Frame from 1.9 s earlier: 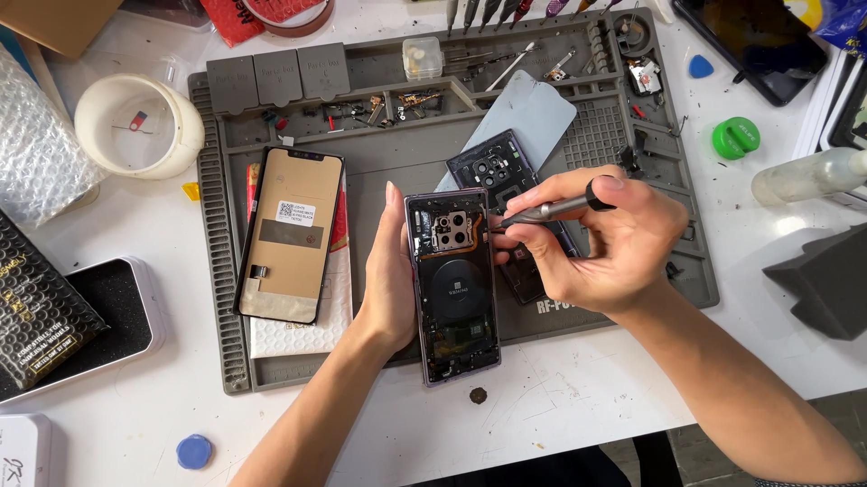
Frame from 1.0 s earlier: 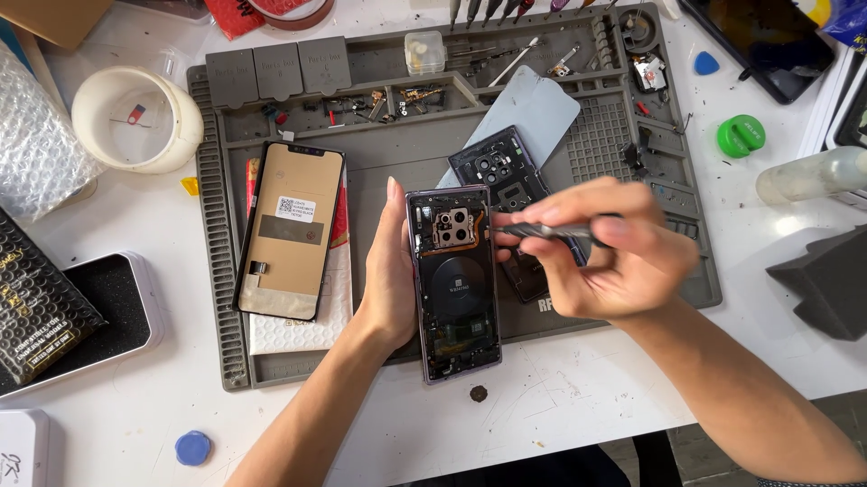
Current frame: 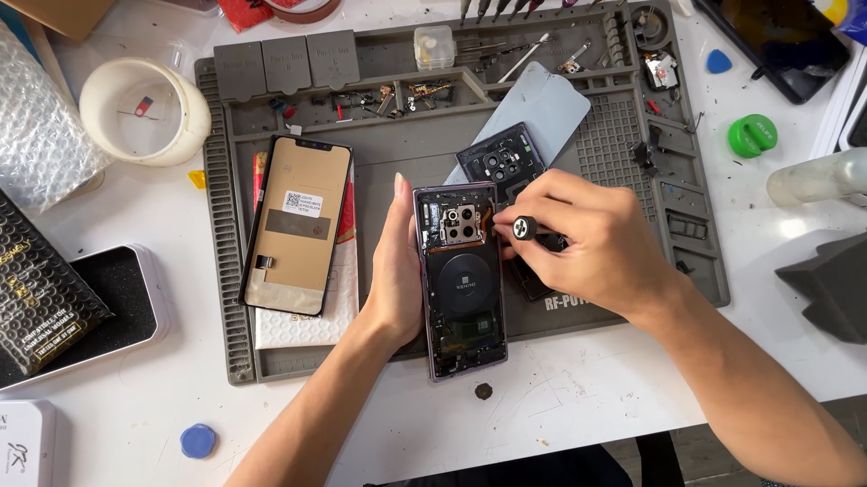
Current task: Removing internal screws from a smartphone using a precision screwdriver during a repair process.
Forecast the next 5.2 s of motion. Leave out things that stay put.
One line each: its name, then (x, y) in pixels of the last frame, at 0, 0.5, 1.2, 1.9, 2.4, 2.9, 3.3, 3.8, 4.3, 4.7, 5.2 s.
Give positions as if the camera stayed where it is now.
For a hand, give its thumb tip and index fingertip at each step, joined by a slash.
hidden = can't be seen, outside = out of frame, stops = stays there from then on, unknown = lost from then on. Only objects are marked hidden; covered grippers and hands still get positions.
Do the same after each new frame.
silver precision screwdriver with black cap: (539, 234) (553, 203) (570, 185) (558, 173) (545, 188) (585, 180) (717, 111) (729, 120) (724, 114) (757, 85) (577, 174)
left hand: (403, 176)/(494, 202) (401, 179)/(506, 205) (402, 180)/(507, 205) (398, 181)/(506, 208) (401, 180)/(507, 208) (402, 181)/(507, 208) (401, 183)/(504, 212) (402, 184)/(505, 214) stops
right hand: (504, 226)/(503, 218) (531, 207)/(547, 196) (528, 170)/(526, 155) (536, 179)/(614, 139) (515, 204)/(598, 156) (556, 183)/(661, 135) (677, 96)/(756, 53) (694, 150)/(734, 51) (690, 140)/(739, 51) (692, 88)/outside (549, 180)/(651, 127)

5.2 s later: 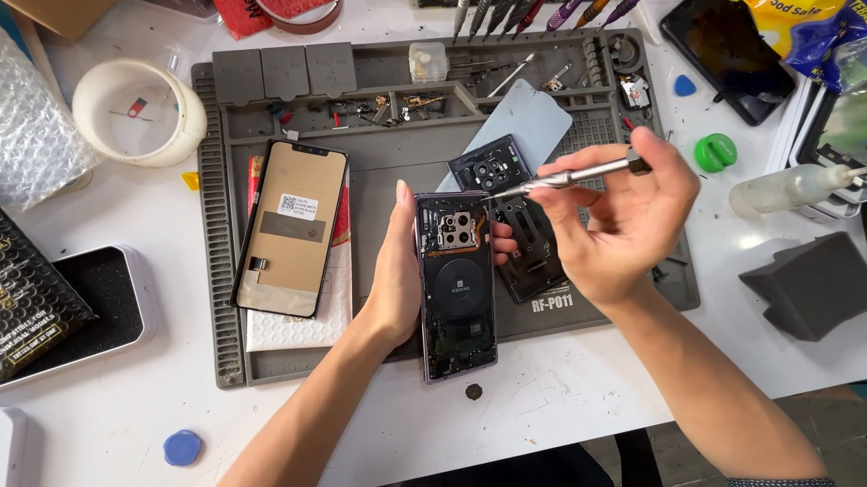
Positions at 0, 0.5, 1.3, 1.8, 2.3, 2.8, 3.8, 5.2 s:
silver precision screwdriver with black cap: (569, 177) (560, 179) (553, 202) (552, 198) (526, 197) (519, 201) (541, 185) (471, 262)
left hand: (403, 185)/(501, 221) (401, 185)/(502, 221) (401, 185)/(503, 228) (402, 186)/(502, 223) (403, 187)/(500, 218) (402, 187)/(494, 207) (405, 187)/(506, 232) (399, 185)/(485, 202)
right hand: (542, 184)/(636, 135) (536, 187)/(623, 135) (533, 205)/(621, 173) (528, 205)/(620, 169) (500, 206)/(591, 172) (497, 207)/(585, 181) (516, 194)/(616, 145) (438, 255)/(439, 255)

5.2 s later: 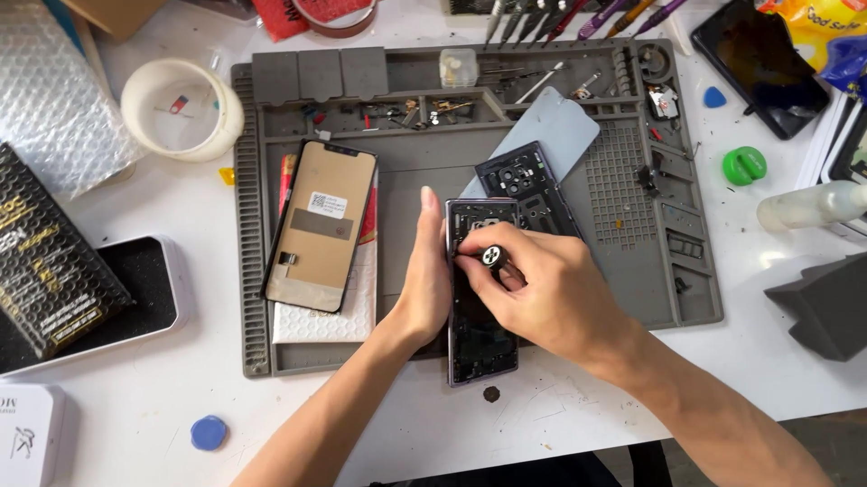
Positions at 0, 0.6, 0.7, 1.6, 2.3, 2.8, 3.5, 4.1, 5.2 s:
silver precision screwdriver with black cap: (501, 265) (464, 240) (454, 246) (497, 246) (459, 234) (558, 215) (591, 199) (625, 179) (671, 146)
left hand: (434, 187)/(515, 207) (413, 192)/(476, 244) (407, 191)/(493, 225) (399, 192)/(502, 208) (392, 196)/(496, 202) (396, 191)/(506, 202) (403, 191)/(509, 207) (401, 192)/(509, 205) (424, 193)/(516, 208)
right hand: (468, 257)/(470, 256) (460, 250)/(483, 255) (460, 254)/(482, 256) (458, 256)/(463, 261) (457, 248)/(481, 257) (544, 226)/(548, 232) (561, 206)/(576, 232) (601, 164)/(583, 176) (636, 132)/(684, 115)

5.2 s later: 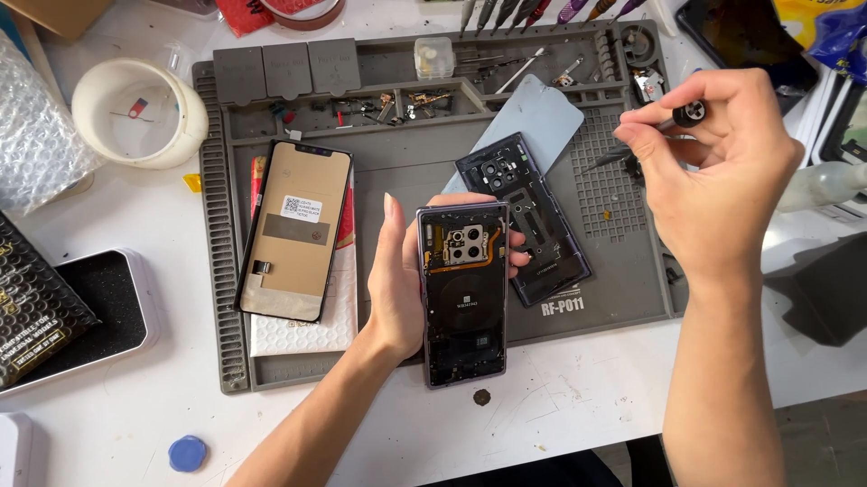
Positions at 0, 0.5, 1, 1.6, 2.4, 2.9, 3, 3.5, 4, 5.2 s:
silver precision screwdriver with black cap: (653, 134) (687, 200) (545, 346) (561, 330) (553, 334) (634, 306) (632, 283) (589, 278) (571, 301) (581, 286)
left hand: (394, 197)/(494, 207) (401, 199)/(478, 203) (394, 198)/(460, 196) (394, 202)/(457, 195) (400, 205)/(462, 197) (384, 191)/(458, 203) (383, 191)/(458, 203) (392, 190)/(459, 203) (390, 190)/(456, 199) (407, 197)/(482, 211)
right hand: (616, 120)/(665, 101) (601, 250)/(676, 213) (498, 347)/(504, 304) (527, 338)/(503, 302) (523, 338)/(503, 305) (690, 287)/(630, 288) (648, 281)/(628, 274) (564, 286)/(582, 271) (551, 307)/(561, 299) (568, 285)/(575, 276)

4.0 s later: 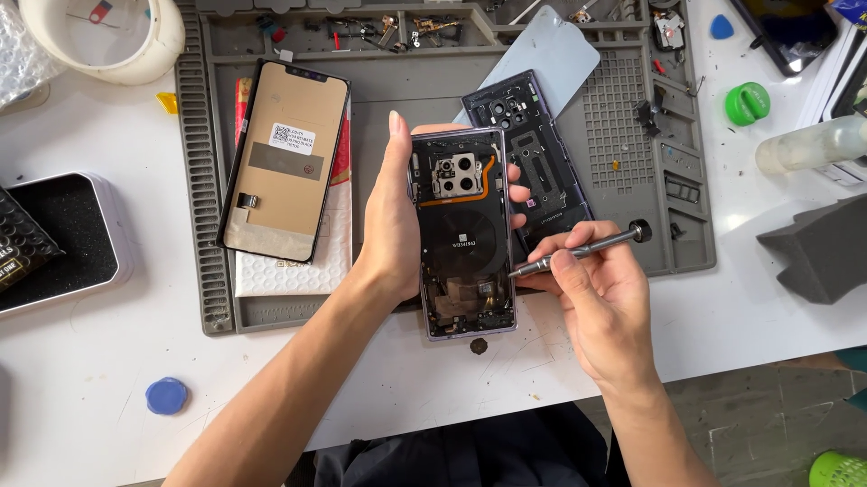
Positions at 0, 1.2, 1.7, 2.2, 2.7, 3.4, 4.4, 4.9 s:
opened smartphone with orange flex cable: (462, 233) (472, 242) (474, 240) (476, 238) (474, 237) (480, 235) (479, 241) (468, 249)
silver precision screwdriver with black cap: (580, 252) (591, 236) (584, 228) (583, 229) (619, 221) (669, 141) outside outside
left hand: (396, 117)/(467, 136) (416, 124)/(495, 148) (425, 126)/(503, 153) (448, 144)/(505, 157) (490, 200)/(508, 154) (463, 166)/(510, 153) (453, 159)/(514, 158) (441, 161)/(507, 161)
right hand: (558, 257)/(569, 250) (578, 234)/(585, 225) (576, 229)/(582, 219) (575, 228)/(582, 219) (620, 222)/(672, 178) (629, 139)/(813, 89) outside outside

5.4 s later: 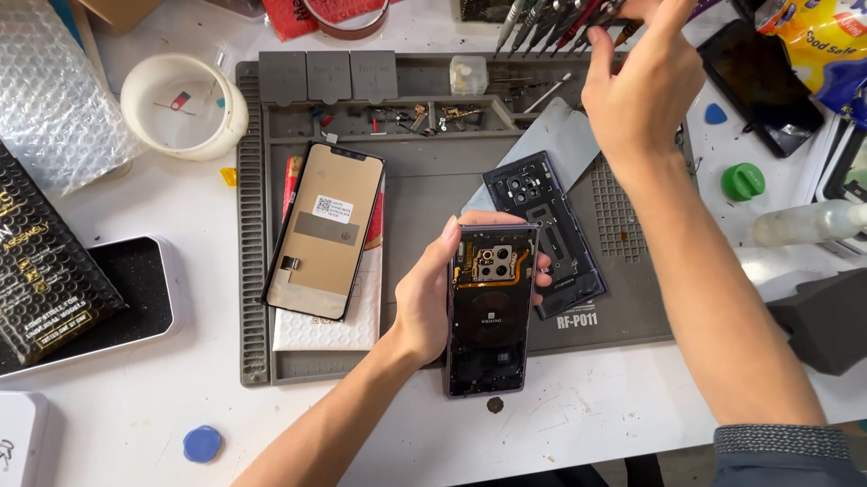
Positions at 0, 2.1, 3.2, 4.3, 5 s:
silver precision screwdriver with black cap: (606, 19) (656, 123) hidden hidden hidden
red precision screwdriver: (574, 26) hidden (634, 135) (731, 3) outside

